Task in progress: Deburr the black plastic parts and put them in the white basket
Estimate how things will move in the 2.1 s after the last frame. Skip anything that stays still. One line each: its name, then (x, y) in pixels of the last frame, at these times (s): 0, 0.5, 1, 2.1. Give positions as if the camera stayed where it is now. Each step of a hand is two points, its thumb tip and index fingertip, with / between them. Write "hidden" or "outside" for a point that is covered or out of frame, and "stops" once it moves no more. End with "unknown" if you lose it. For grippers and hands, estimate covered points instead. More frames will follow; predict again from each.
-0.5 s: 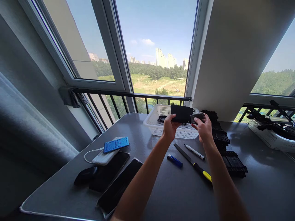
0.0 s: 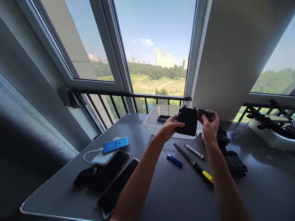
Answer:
black square plastic part: (187, 121) (184, 124) (185, 124) (177, 120)
dark gray deburring tool: (205, 114) (202, 114) (203, 117) (198, 120)
left hand: (186, 126)/(185, 118) (189, 119)/(186, 116) (189, 120)/(185, 114) (180, 116)/(177, 111)
right hand: (202, 114)/(206, 112) (201, 114)/(202, 112) (197, 115)/(197, 119) (194, 118)/(196, 121)

